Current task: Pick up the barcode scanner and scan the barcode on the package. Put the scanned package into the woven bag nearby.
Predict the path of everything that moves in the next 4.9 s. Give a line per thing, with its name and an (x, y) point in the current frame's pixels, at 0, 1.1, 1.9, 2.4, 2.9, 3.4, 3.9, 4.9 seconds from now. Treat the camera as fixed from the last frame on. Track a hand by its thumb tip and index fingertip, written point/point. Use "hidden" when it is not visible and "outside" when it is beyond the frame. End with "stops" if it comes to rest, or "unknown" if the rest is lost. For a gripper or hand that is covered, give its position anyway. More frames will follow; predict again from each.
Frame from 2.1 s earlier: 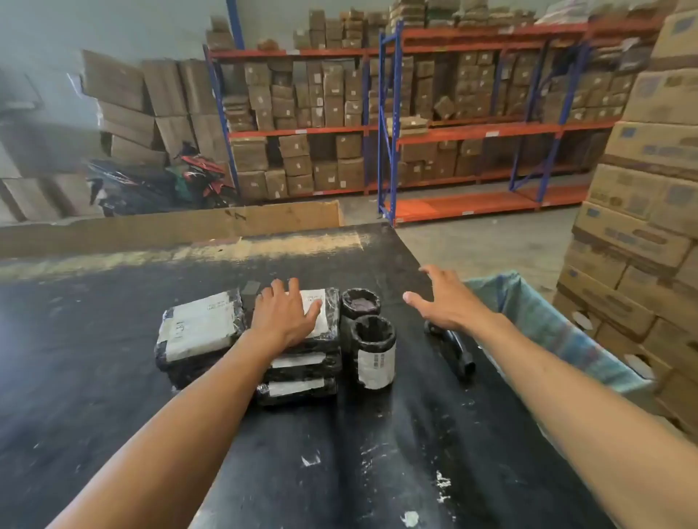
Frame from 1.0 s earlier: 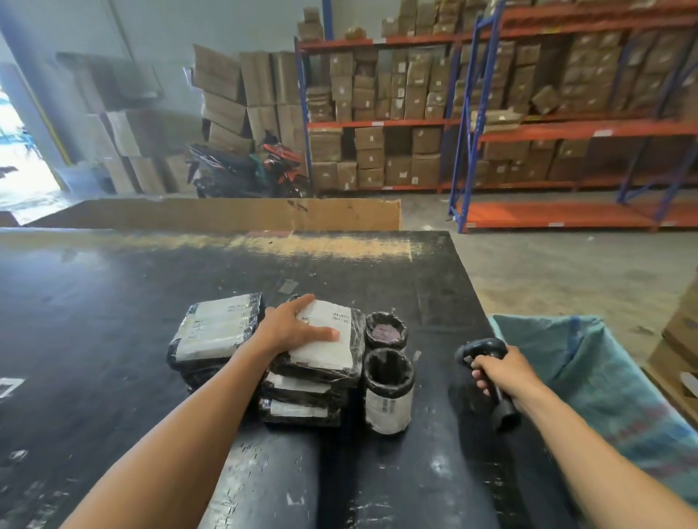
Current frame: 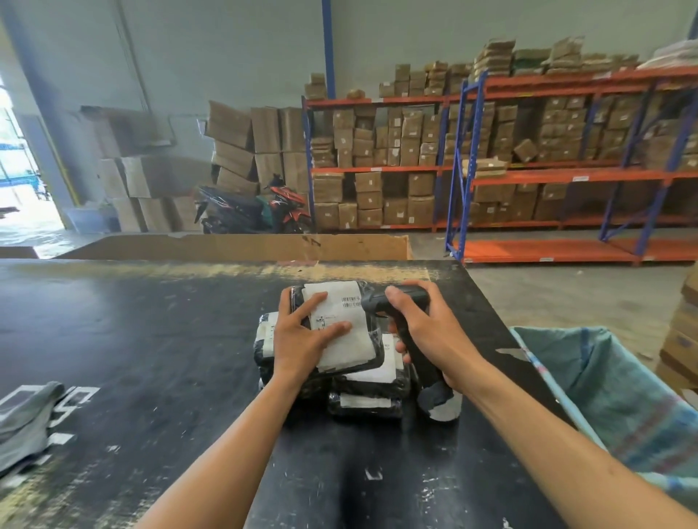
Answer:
black handheld barcode scanner: (416, 340) (425, 355) (440, 483) (424, 458) stops
flat black-wrapped package with white label: (336, 325) (343, 340) (341, 355) (404, 336) (552, 331) (606, 373) (563, 410) (535, 429)
left hand: (352, 325)/(331, 296) (359, 341)/(339, 307) (358, 356)/(336, 326) (417, 340)/(397, 306) (539, 305)/(537, 299) (554, 364)/(533, 345) (547, 370)/(532, 352) (545, 372)/(530, 355)
right hand: (388, 288)/(398, 282) (397, 301)/(414, 293) (414, 422)/(438, 420) (461, 356)/(471, 336) (556, 328)/(571, 299) (607, 373)/(614, 350) (558, 406)/(564, 391) (526, 429)/(531, 413)

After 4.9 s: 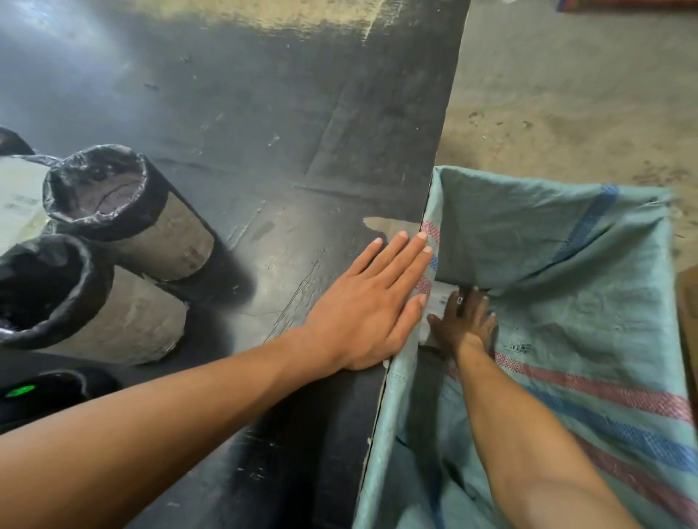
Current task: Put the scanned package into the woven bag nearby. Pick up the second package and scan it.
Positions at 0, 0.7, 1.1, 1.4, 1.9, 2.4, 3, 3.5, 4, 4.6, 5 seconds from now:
black handheld barcode scanner: (38, 401) (38, 401) (38, 401) (38, 401) (38, 401) (43, 464) outside outside outside outside (26, 482)
flat black-wrapped package with white label: (20, 202) (20, 202) (20, 202) (20, 202) (20, 202) outside outside outside outside outside outside
left hand: (418, 294)/(424, 245) (421, 295)/(421, 247) (412, 321)/(398, 282) (140, 168)/(171, 111) outside outside outside outside outside outside outside
right hand: (431, 314)/(458, 292) (448, 354)/(485, 334) (470, 364)/(509, 343) (339, 276)/(416, 250) outside outside/(50, 376) outside outside unknown

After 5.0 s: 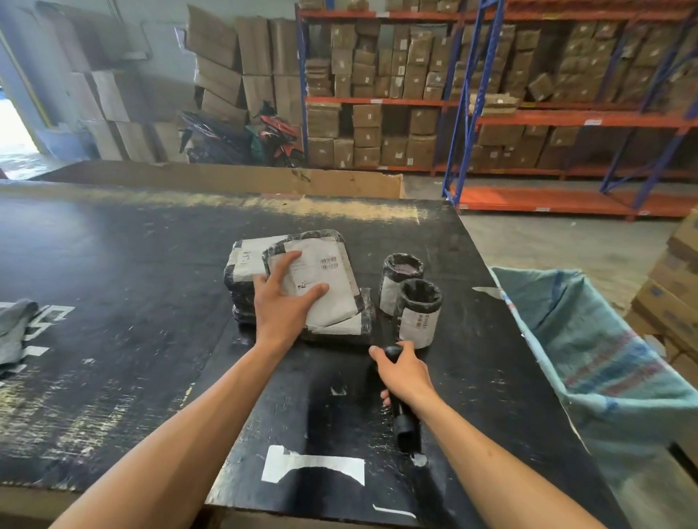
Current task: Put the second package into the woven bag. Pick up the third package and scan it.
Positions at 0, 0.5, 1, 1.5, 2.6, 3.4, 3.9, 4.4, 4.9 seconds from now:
black handheld barcode scanner: (401, 399) (391, 379) (391, 379) (391, 379) (391, 379) (391, 379) (391, 379) (391, 379) (397, 397)
flat black-wrapped package with white label: (315, 280) (392, 248) (567, 262) (551, 360) (514, 409) (537, 395) hidden hidden hidden
flat black-wrapped package with white label: (344, 324) (344, 324) (344, 324) (344, 324) (344, 324) (344, 324) (344, 324) (344, 324) (341, 310)
left hand: (328, 286)/(305, 255) (393, 249)/(368, 221) (539, 236)/(542, 221) (530, 321)/(513, 300) (524, 327)/(510, 307) (527, 327)/(511, 305) (527, 267)/(515, 265) (377, 252)/(363, 248) (353, 311)/(333, 298)
right hand: (373, 345)/(394, 344) (436, 258)/(448, 236) (552, 279)/(578, 246) (552, 365)/(554, 347) (513, 410)/(515, 391) (535, 349)/(538, 349) (531, 285)/(543, 286) (434, 244)/(445, 240) (370, 353)/(396, 332)

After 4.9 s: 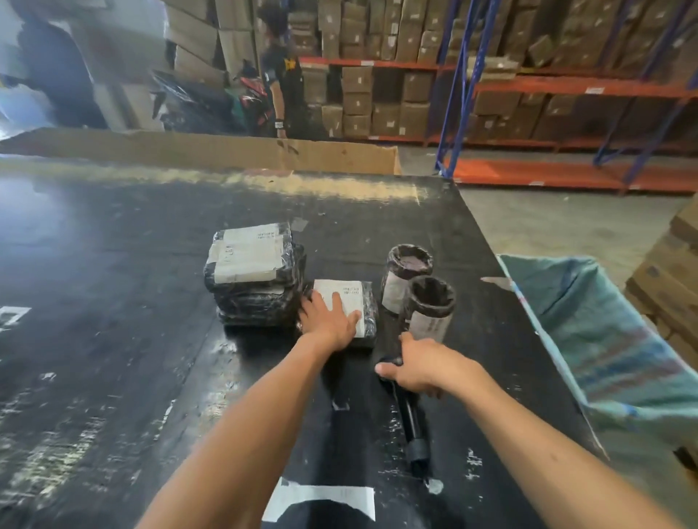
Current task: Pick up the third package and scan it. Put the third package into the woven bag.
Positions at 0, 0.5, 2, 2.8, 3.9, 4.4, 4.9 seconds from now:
black handheld barcode scanner: (408, 414) (419, 376) (406, 306) (392, 378) (363, 376) stops
flat black-wrapped package with white label: (340, 311) (347, 326) (342, 312) (313, 244) (441, 237) (597, 266) (563, 337)
left hand: (354, 311)/(331, 295) (371, 328)/(325, 292) (357, 316)/(337, 273) (328, 246)/(299, 205) (442, 237)/(420, 191) (568, 234)/(538, 219) (544, 316)/(531, 295)
right hand: (376, 364)/(403, 337) (392, 362)/(389, 342) (385, 270)/(402, 262) (357, 329)/(378, 322) (464, 244)/(484, 195) (591, 277)/(615, 240) (564, 337)/(571, 316)

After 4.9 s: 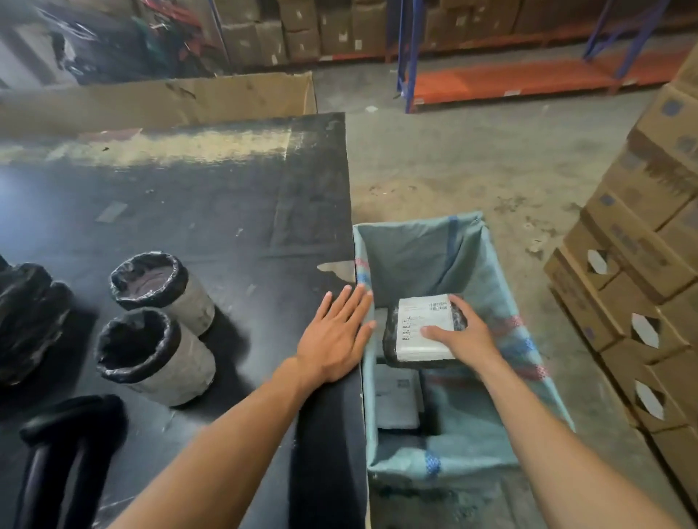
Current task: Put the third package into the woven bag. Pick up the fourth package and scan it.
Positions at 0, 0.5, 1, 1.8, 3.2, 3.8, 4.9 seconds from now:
black handheld barcode scanner: (52, 456) (52, 456) (52, 456) (52, 456) (52, 456) (63, 477) outside
flat black-wrapped package with white label: (424, 329) (391, 311) (385, 316) stops
left hand: (371, 321)/(368, 287) (368, 317)/(368, 288) (366, 320)/(364, 291) (368, 319)/(367, 289) outside outside outside
right hand: (421, 332)/(442, 297) (385, 320)/(403, 295) (384, 322)/(400, 301) (400, 329)/(413, 308) outside/(49, 226) (18, 429)/(103, 394) outside

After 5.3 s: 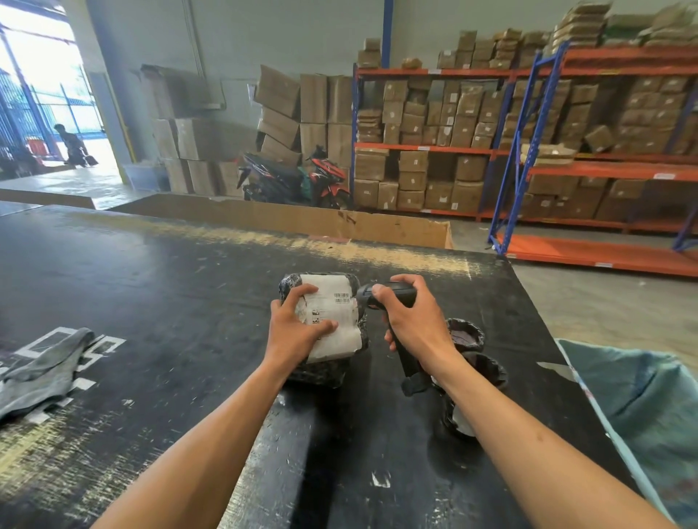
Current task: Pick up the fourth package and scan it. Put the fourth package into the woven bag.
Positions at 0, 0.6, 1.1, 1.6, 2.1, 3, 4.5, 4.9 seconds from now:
black handheld barcode scanner: (402, 333) (405, 339) (393, 440) stops
flat black-wrapped package with white label: (324, 316) (323, 314) (312, 309) (352, 303) (541, 308) (637, 477) (608, 506) (629, 507)
left hand: (336, 324)/(319, 291) (335, 322)/(319, 289) (324, 312)/(300, 284) (361, 310)/(332, 281) (507, 292)/(506, 280) (620, 430)/(596, 398) (617, 432)/(599, 402) (617, 431)/(592, 399)
right hand: (376, 286)/(390, 280) (378, 294)/(395, 288) (365, 388)/(384, 388) (393, 356)/(414, 341) (545, 307)/(565, 277) (631, 462)/(632, 450) (607, 493)/(618, 482) (649, 456)/(654, 448)

